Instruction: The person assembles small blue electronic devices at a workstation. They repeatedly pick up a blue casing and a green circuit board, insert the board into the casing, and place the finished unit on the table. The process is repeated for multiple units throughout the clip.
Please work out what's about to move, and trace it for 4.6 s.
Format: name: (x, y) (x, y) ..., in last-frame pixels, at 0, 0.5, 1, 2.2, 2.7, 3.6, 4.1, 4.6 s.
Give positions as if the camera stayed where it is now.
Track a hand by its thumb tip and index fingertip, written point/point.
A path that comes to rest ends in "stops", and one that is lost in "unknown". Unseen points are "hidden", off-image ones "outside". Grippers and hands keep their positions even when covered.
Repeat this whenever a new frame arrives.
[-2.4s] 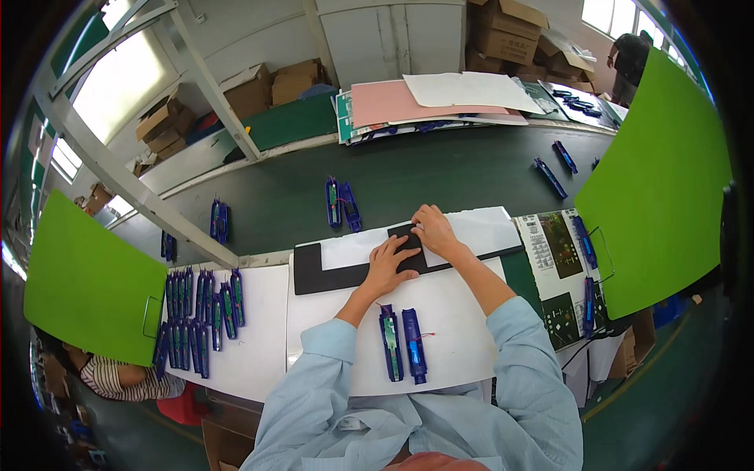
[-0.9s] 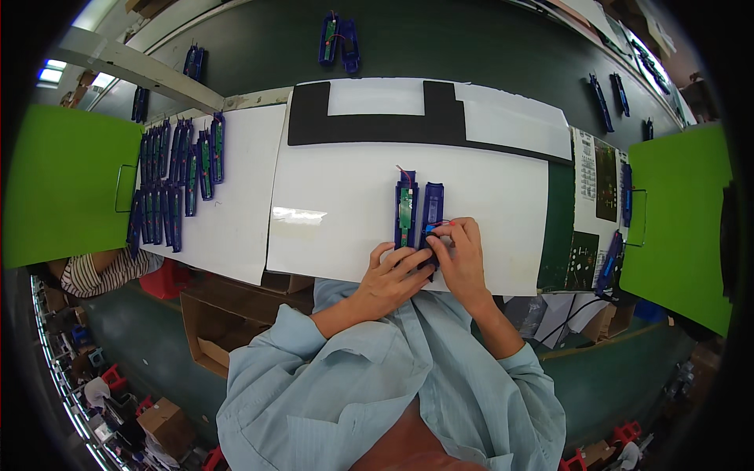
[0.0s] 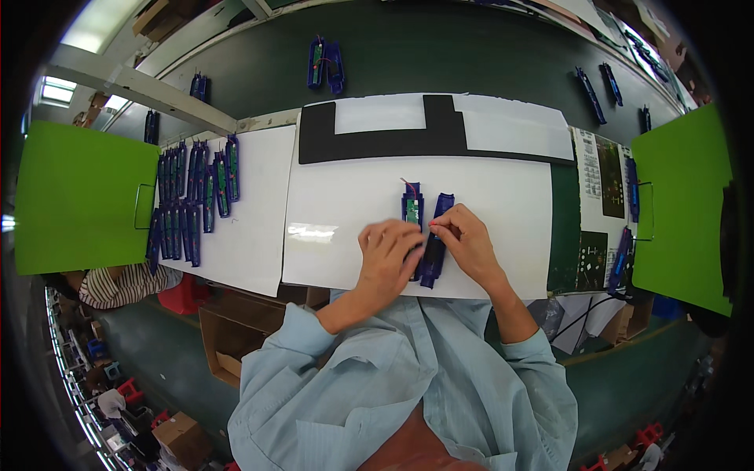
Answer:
blue casing with green circuit board: (412, 226) (411, 227) (410, 231) (414, 228) (413, 230) (392, 71) (332, 66) (332, 66)
blue casing with battery: (437, 240) (438, 241) (433, 242) (427, 241) (423, 239) (426, 74) (355, 64) (355, 64)
blue casing with green circuit board: (590, 95) (590, 95) (590, 95) (590, 95) (590, 95) (590, 95) (545, 64) (550, 39)
left hand: (421, 255)/(426, 239) (425, 240)/(423, 235) (411, 250)/(410, 237) (417, 288)/(418, 269) (418, 288)/(417, 270) (407, 112)/(409, 99) (287, 320)/(172, 290) (401, 107)/(402, 80)
right hand: (435, 229)/(437, 225) (435, 232)/(434, 230) (430, 237)/(432, 233) (418, 243)/(421, 241) (418, 250)/(417, 248) (426, 106)/(422, 84) (538, 79)/(550, 71) (542, 62)/(554, 56)

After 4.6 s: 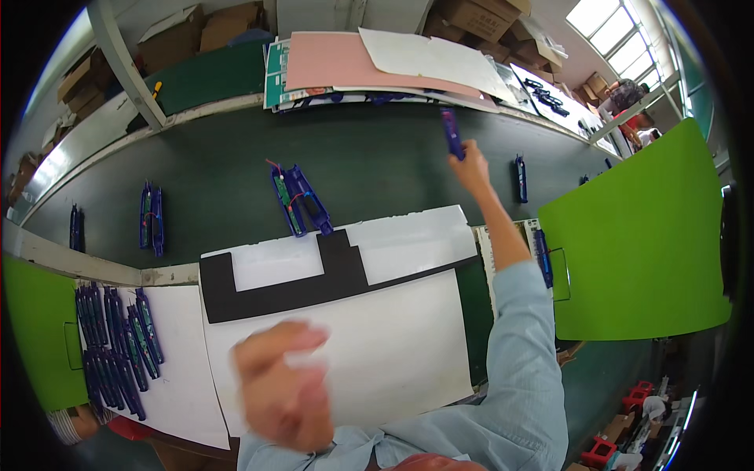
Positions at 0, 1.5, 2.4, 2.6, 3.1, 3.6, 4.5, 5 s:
blue casing with green circuit board: (452, 134) (305, 387) (305, 387) (305, 387) (305, 387) (305, 387) (304, 379) (306, 375)
blue casing with battery: (506, 210) (506, 210) (506, 210) (506, 210) (363, 403) (361, 402) (363, 412) (355, 417)
black foam sheet on white backing: (343, 264) (342, 257) (342, 289) (340, 295) stops
left hand: (315, 384)/(310, 362) (276, 312)/(278, 289) (357, 313)/(352, 289) (356, 315)/(353, 292) (367, 417)/(375, 405) (365, 416)/(377, 402) (330, 369)/(340, 361) (331, 379)/(326, 375)
right hand: (442, 157)/(455, 146) (396, 288)/(387, 273) (363, 279)/(365, 262) (367, 287)/(370, 269) (370, 376)/(367, 357) (366, 375)/(365, 358) (347, 370)/(354, 368) (338, 375)/(337, 369)

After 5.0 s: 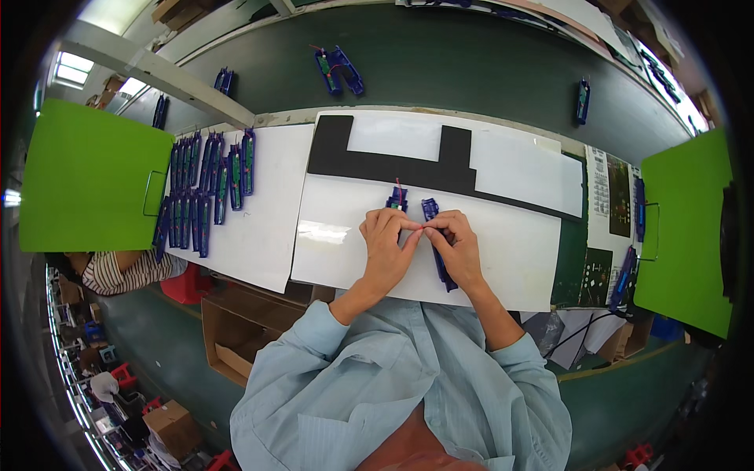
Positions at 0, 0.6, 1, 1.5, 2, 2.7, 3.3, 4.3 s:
blue casing with green circuit board: (394, 230) (390, 237) (391, 241) (393, 239) (393, 238) (389, 236) (394, 198) (380, 64)
blue casing with battery: (439, 244) (403, 256) (402, 257) (406, 254) (406, 255) (398, 257) (421, 215) (396, 70)
blue casing with green circuit board: (582, 102) (582, 102) (582, 102) (582, 102) (582, 102) (582, 102) (582, 102) (452, 115)
left hand: (418, 234)/(416, 226) (385, 255)/(386, 247) (389, 265)/(388, 255) (402, 296)/(396, 272) (404, 298)/(398, 274) (404, 297)/(398, 271) (401, 256)/(398, 238) (416, 211)/(405, 185)
right hand: (427, 233)/(428, 227) (396, 246)/(395, 241) (396, 244)/(397, 241) (400, 249)/(402, 248) (401, 249)/(403, 250) (401, 254)/(397, 248) (424, 248)/(426, 202) (474, 158)/(478, 155)

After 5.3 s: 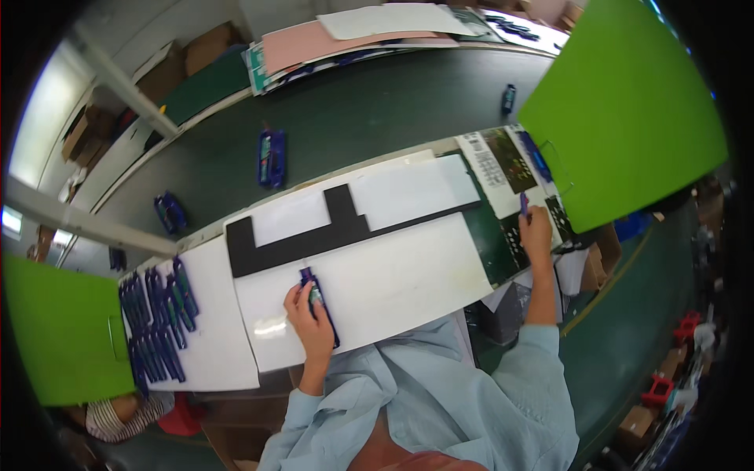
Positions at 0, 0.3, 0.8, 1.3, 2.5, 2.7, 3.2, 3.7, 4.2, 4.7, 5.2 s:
blue casing with green circuit board: (318, 306) (342, 303) (330, 311) (330, 311) (330, 311) (330, 311) (330, 311) (333, 310) stops
blue casing with battery: (524, 210) (369, 297) (367, 300) (367, 300) (368, 296) (366, 295) (366, 298) (365, 301) (368, 305) stops
left hand: (315, 303)/(309, 285) (344, 307)/(337, 282) (360, 241)/(353, 217) (363, 239)/(352, 211) (380, 343)/(379, 330) (380, 343)/(378, 331) (371, 337)/(367, 323) (342, 297)/(340, 291) (346, 319)/(339, 310) (348, 325)/(347, 316) (369, 346)/(363, 330)
right hand: (521, 222)/(526, 215) (364, 285)/(365, 273) (370, 227)/(367, 211) (371, 226)/(373, 218) (368, 304)/(366, 293) (367, 286)/(368, 279) (355, 290)/(359, 285) (353, 296)/(352, 288) (353, 302)/(353, 297) (350, 312)/(347, 309) (350, 310)/(352, 308)

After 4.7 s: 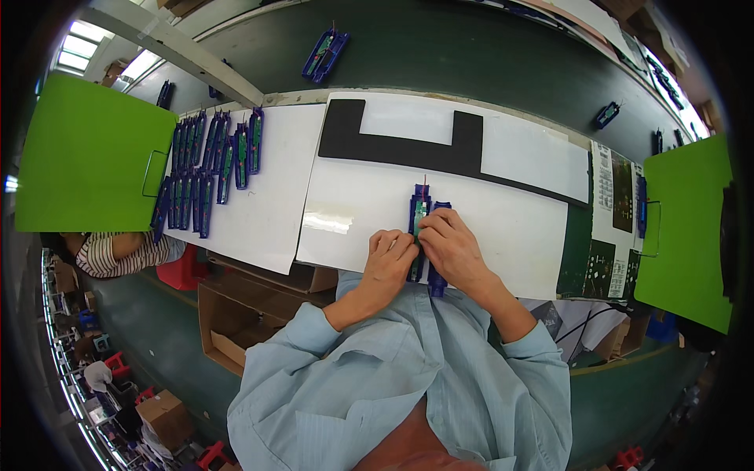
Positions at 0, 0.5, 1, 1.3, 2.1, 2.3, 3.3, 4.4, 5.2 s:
left hand: (413, 255)/(417, 245) (421, 286)/(426, 267) (421, 287)/(427, 268) (421, 287)/(429, 268) (420, 287)/(428, 269) (420, 287)/(428, 268) (407, 287)/(426, 265) (437, 293)/(438, 239) (421, 283)/(422, 246)
right hand: (425, 243)/(424, 238) (425, 241)/(428, 240) (426, 243)/(427, 239) (428, 244)/(429, 241) (428, 245)/(428, 242) (427, 252)/(424, 246) (441, 278)/(455, 250) (443, 269)/(441, 251) (449, 274)/(461, 240)

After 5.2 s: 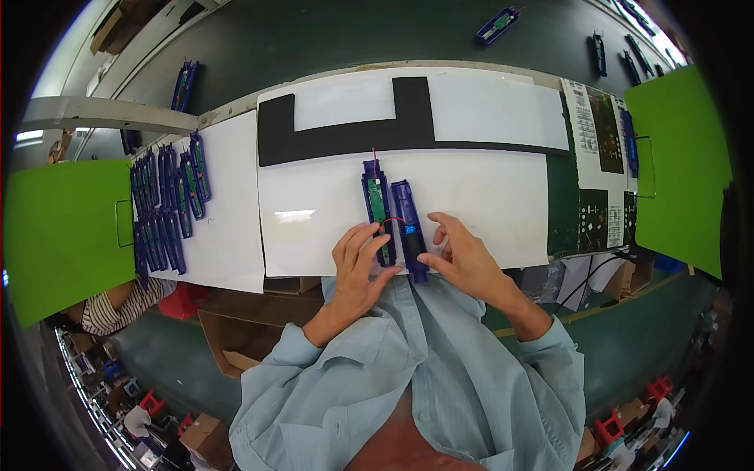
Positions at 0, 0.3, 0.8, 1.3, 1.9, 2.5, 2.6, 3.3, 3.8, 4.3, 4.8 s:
blue casing with green circuit board: (378, 212) (378, 214) (382, 20) (343, 20) stops
blue casing with battery: (410, 231) (411, 232) (407, 35) (369, 24) stops
blue casing with green circuit board: (497, 26) (497, 26) (497, 26) (497, 26) (476, 13) (372, 185) (371, 201) (376, 211) (374, 235) stops
blue casing with battery: (630, 144) (630, 144) (630, 144) (630, 144) (625, 133) (588, 116) (589, 113) (410, 212) (403, 213) (396, 213) (396, 213)
left hand: (398, 273)/(388, 236) (392, 270)/(387, 256) (395, 69)/(394, 57) (395, 144)/(399, 125) (457, 49)/(461, 34) (365, 236)/(355, 236) (373, 251)/(362, 251) (402, 267)/(393, 260) (387, 198)/(383, 190) (424, 104)/(418, 78) (423, 111)/(403, 79)
right hand: (424, 259)/(431, 219) (426, 262)/(426, 225) (415, 54)/(414, 45) (562, 35)/(580, 32) (621, 149)/(629, 146) (577, 139)/(593, 131) (581, 138)/(595, 129) (431, 249)/(433, 232) (418, 243)/(424, 228) (446, 94)/(444, 79) (428, 87)/(427, 67)

